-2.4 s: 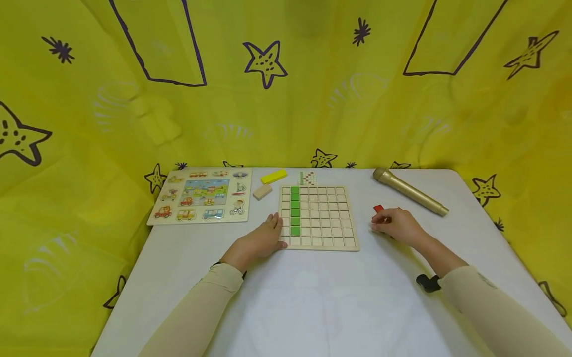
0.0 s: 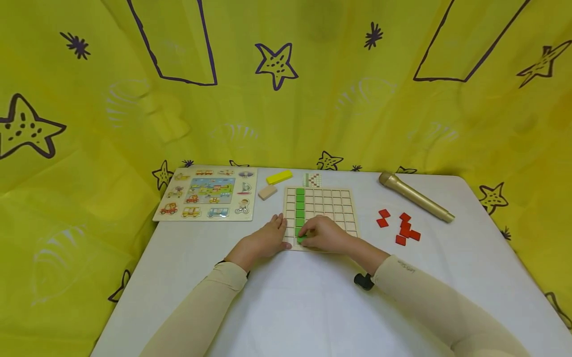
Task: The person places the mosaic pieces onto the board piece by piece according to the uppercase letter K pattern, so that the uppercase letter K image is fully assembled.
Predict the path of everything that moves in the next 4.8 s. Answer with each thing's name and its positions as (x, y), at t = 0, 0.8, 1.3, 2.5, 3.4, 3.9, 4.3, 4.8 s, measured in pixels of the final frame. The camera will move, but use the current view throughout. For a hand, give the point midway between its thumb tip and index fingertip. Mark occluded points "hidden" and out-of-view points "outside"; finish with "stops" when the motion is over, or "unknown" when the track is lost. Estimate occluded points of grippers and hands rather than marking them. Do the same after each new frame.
red square tile: (382, 222) (382, 222) (382, 222) (382, 220) (382, 220) (374, 219) (352, 211) (320, 208)
right hand: (304, 242) (303, 246) (314, 234) (380, 221) (386, 221) (380, 217) (358, 210) (325, 208)

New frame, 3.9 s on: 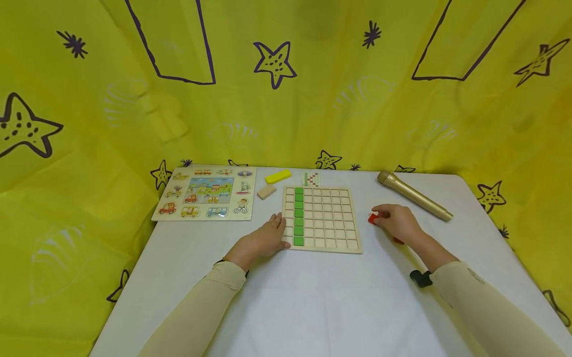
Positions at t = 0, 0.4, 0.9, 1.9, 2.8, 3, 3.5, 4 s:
red square tile: (373, 218) (351, 210) (319, 208) (308, 214) stops
right hand: (379, 216) (357, 210) (324, 208) (312, 213) (341, 206) (354, 206) (378, 210) (385, 210)

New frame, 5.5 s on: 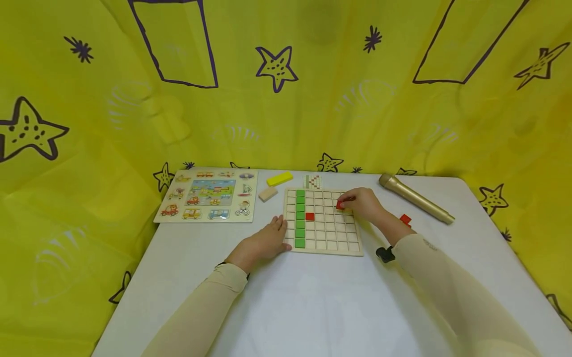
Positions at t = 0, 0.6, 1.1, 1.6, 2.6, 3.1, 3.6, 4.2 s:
red square tile: (341, 204) (321, 209) stops
right hand: (344, 203) (323, 206) (321, 206) (322, 206) (370, 214) (394, 232) (402, 241) (400, 235)

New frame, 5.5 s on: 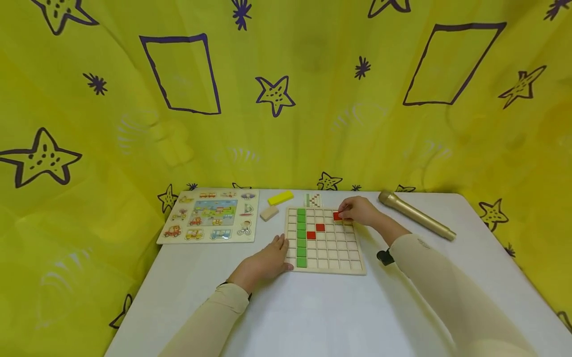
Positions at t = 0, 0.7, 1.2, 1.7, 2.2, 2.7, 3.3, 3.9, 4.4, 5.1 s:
red square tile: (404, 233) (404, 233) (404, 233) (404, 233) (404, 233) (404, 233) (405, 233) (378, 220) (346, 213) (337, 212)
right hand: (344, 215) (334, 219) (335, 216) (361, 218) (393, 224) (412, 236) (410, 236) (383, 221) (349, 211) (340, 211)

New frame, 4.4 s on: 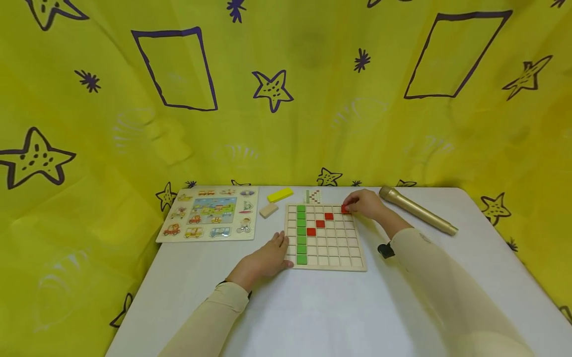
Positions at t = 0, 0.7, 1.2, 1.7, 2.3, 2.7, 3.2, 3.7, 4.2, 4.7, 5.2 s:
red square tile: (408, 240) (408, 240) (408, 240) (408, 240) (408, 240) (407, 238) (391, 230) (352, 233) (324, 238) stops
right hand: (350, 207) (340, 207) (342, 208) (379, 218) (408, 236) (410, 239) (396, 230) (358, 230) (330, 237) (326, 240) (332, 236)

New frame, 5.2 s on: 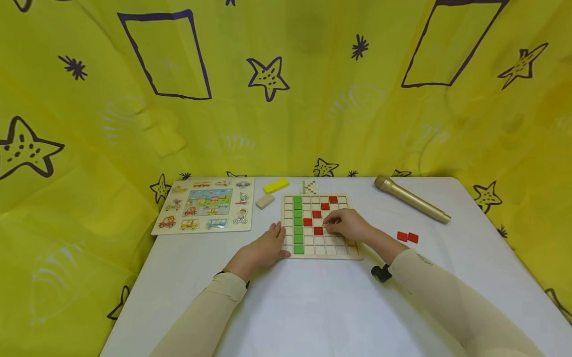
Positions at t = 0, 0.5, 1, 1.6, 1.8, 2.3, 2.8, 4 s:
red square tile: (402, 236) (401, 235) (400, 235) (402, 234) (397, 236) (363, 232) (333, 237) (330, 240)
right hand: (329, 227) (369, 225) (401, 233) (403, 236) (400, 236) (366, 231) (337, 235) (343, 233)

